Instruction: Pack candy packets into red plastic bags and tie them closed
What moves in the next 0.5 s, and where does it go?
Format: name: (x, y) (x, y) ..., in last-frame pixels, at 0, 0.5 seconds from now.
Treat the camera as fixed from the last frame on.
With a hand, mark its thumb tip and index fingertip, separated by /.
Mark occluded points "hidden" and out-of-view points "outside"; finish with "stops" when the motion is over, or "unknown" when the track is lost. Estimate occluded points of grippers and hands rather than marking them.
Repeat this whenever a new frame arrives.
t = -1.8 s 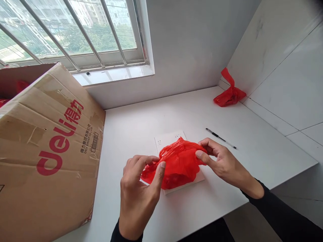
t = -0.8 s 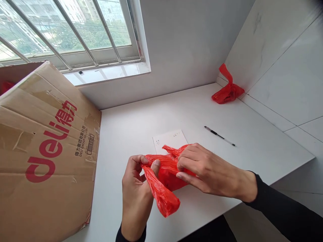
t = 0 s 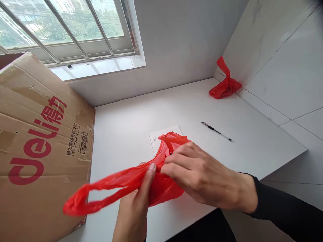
red plastic bag of candy: (161, 176) (166, 181)
left hand: (157, 167)/(155, 166) (153, 166)/(151, 157)
right hand: (178, 169)/(168, 172) (181, 170)/(176, 170)

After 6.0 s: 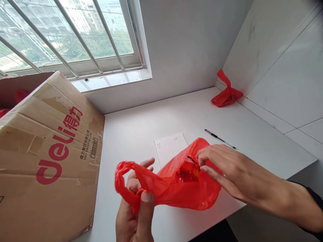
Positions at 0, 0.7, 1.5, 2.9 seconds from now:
red plastic bag of candy: (186, 182) (209, 200) (188, 196) (189, 197)
left hand: (148, 179)/(151, 171) (227, 181)/(220, 211) (188, 181)/(192, 179) (134, 198)/(170, 205)
right hand: (206, 166)/(203, 170) (205, 194)/(187, 178) (184, 161)/(170, 157) (216, 138)/(216, 155)

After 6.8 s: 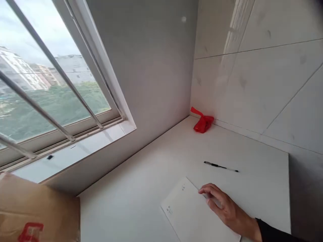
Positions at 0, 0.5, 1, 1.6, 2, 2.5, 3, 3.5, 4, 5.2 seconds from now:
red plastic bag of candy: (203, 123) (203, 122) (204, 148) outside outside outside outside outside outside outside
right hand: (210, 196)/(204, 196) (206, 115)/(207, 112) (215, 148)/(217, 147) outside outside outside outside (235, 239)/(234, 237) (243, 202)/(243, 206) outside

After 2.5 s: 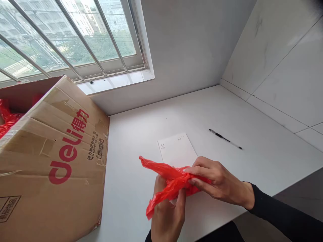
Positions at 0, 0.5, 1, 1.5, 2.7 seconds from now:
red plastic bag of candy: (179, 183) (181, 180) (179, 179) (171, 176) (176, 191)
left hand: (180, 183)/(178, 175) (171, 182)/(172, 172) (169, 180)/(171, 175) (143, 177)/(143, 175) (155, 182)/(153, 185)
right hand: (193, 179)/(183, 175) (193, 167)/(192, 166) (192, 164)/(192, 163) (213, 148)/(212, 152) (203, 197)/(191, 203)

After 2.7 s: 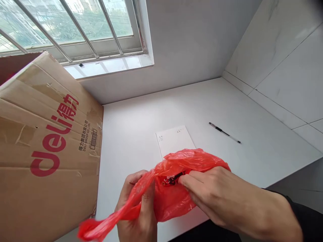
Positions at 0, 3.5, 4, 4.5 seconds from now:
red plastic bag of candy: (177, 187) (203, 175) (189, 189) (186, 190)
left hand: (152, 177)/(149, 179) (201, 169)/(184, 157) unknown
right hand: (202, 190)/(189, 196) (239, 200)/(242, 187) (204, 184)/(187, 171) (195, 165)/(196, 172)

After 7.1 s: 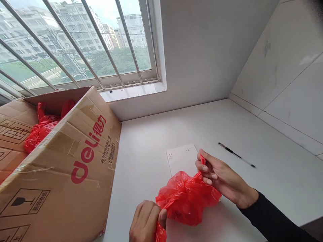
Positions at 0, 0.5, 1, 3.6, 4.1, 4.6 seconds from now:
black pen: (236, 155) (236, 155) (236, 155) (236, 155) (236, 155) (217, 163)
right hand: (201, 150)/(202, 163) (204, 152)/(200, 159) (205, 153)/(192, 163) (213, 167)/(208, 166) (229, 152)/(226, 149) (217, 163)/(213, 162)

